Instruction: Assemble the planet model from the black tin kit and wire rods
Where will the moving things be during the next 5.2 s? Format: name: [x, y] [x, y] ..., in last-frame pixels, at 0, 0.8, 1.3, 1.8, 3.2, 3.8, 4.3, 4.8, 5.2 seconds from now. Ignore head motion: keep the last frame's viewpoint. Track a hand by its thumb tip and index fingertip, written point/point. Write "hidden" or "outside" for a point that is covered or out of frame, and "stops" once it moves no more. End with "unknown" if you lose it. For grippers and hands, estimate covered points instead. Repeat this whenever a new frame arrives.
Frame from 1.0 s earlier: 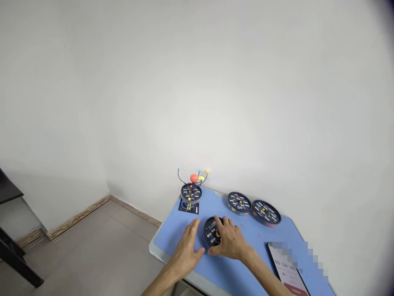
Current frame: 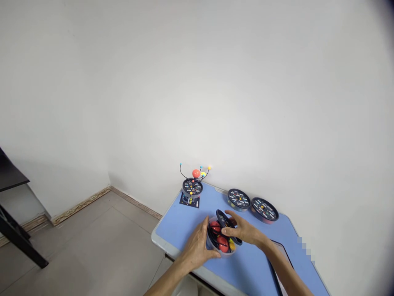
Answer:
black round printed lid: [228, 226] [224, 222] [196, 244] [185, 245] [244, 244] [227, 235] stops
clear round tub of planet parts: [221, 238] [221, 240] [225, 236] [225, 236] [205, 227] [199, 232] stops
left hand: [219, 258]/[210, 215] [221, 261]/[210, 217] [189, 236]/[190, 227] [177, 238]/[176, 232] [198, 241]/[202, 232] [190, 244]/[194, 242] [189, 242]/[189, 229] stops
right hand: [222, 228]/[223, 211] [219, 241]/[223, 207] [190, 278]/[197, 222] [237, 247]/[234, 241] [254, 237]/[255, 249] [239, 230]/[238, 233] [220, 222]/[218, 228] [209, 225]/[204, 227] [210, 223]/[206, 226]

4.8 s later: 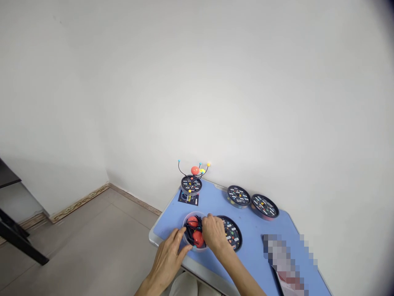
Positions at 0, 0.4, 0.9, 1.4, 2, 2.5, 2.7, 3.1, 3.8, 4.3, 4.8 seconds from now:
straight black axle rod: hidden [201, 215] [212, 225] [214, 235] [218, 249] [215, 248] [214, 248] [213, 249] [213, 251] [212, 252] [211, 254]
left hand: [188, 242]/[188, 228] [190, 241]/[188, 227] [190, 239]/[188, 225] [200, 249]/[199, 234] [217, 254]/[224, 246] [210, 256]/[217, 249] [210, 257]/[214, 248] [211, 259]/[212, 253] [210, 257]/[212, 252] [208, 259]/[211, 255] [211, 264]/[211, 264]
right hand: [209, 223]/[204, 226] [209, 222]/[205, 225] [212, 232]/[213, 238] [213, 239]/[212, 241] [222, 246]/[224, 253] [216, 245]/[215, 248] [214, 245]/[215, 252] [216, 247]/[213, 251] [216, 247]/[214, 255] [215, 248]/[212, 254] [213, 251]/[214, 259]

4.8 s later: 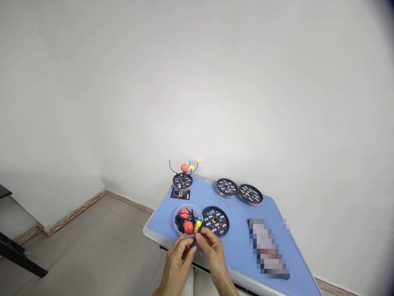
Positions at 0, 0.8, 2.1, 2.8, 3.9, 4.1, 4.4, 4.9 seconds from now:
straight black axle rod: [196, 238] [203, 238] [223, 211] [218, 215] [218, 217] [218, 216] hidden hidden
left hand: [195, 245]/[197, 247] [198, 245]/[202, 241] [199, 244]/[205, 244] [214, 243]/[214, 231] [211, 243]/[215, 233] [211, 243]/[214, 233] [203, 248]/[208, 241] [178, 232]/[181, 223]
right hand: [196, 234]/[199, 242] [203, 234]/[203, 240] [218, 214]/[218, 217] [216, 218]/[215, 222] [216, 218]/[216, 225] [217, 217]/[218, 223] [212, 215]/[212, 222] [191, 228]/[185, 224]

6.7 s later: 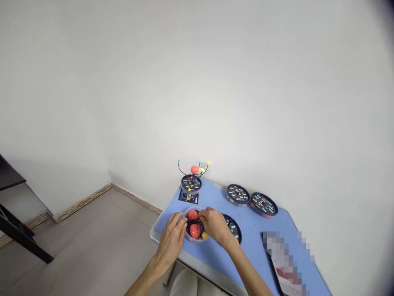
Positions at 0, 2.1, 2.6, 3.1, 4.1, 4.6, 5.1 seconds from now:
black connector arm with ring end: hidden hidden hidden [231, 288] [233, 281] [232, 281] [223, 262]
black connector arm with ring end: hidden hidden hidden hidden [218, 269] [189, 205] hidden
left hand: [184, 222]/[190, 220] [190, 213]/[192, 219] unknown

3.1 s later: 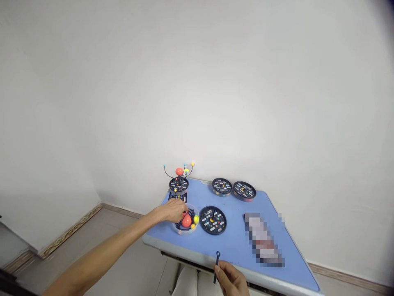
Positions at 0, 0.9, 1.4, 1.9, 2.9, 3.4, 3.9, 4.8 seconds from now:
black connector arm with ring end: [216, 266] [212, 256] [215, 258] [205, 244] [162, 225] [168, 218] [176, 228] [191, 246]
black connector arm with ring end: hidden [200, 250] [177, 205] hidden hidden hidden hidden hidden
curved black wire rod: hidden hidden hidden hidden hidden [194, 202] [198, 216] [209, 240]
left hand: [180, 216]/[181, 218] [202, 247]/[204, 231] [176, 211]/[179, 200] [180, 213]/[187, 207] [164, 224]/[168, 223] [171, 219]/[172, 222] [179, 229]/[181, 230] [191, 252]/[192, 250]
right hand: [214, 262]/[216, 275] [211, 250]/[209, 259] [213, 251]/[213, 262] [201, 239]/[200, 246] [189, 212]/[189, 216] [195, 201]/[195, 210] [198, 216]/[198, 228] [198, 244]/[194, 251]

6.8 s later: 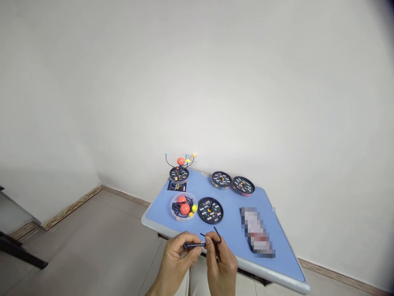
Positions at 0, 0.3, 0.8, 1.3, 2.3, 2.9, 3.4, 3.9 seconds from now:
black connector arm with ring end: [195, 245] [193, 245] [187, 242] [186, 241] [188, 241] [191, 243] stops
curved black wire rod: [216, 239] [216, 241] [229, 240] [225, 238] [225, 239] [229, 241] stops
left hand: [199, 247]/[200, 245] [199, 246]/[200, 246] [191, 240]/[191, 241] [191, 239]/[192, 240] [193, 241]/[193, 241] [193, 242]/[196, 243] stops
right hand: [208, 241]/[204, 237] [208, 241]/[205, 239] [216, 238]/[211, 240] [215, 237]/[209, 239] [214, 236]/[207, 239] [216, 238]/[212, 240] [219, 239]/[214, 241] [220, 236]/[215, 240]

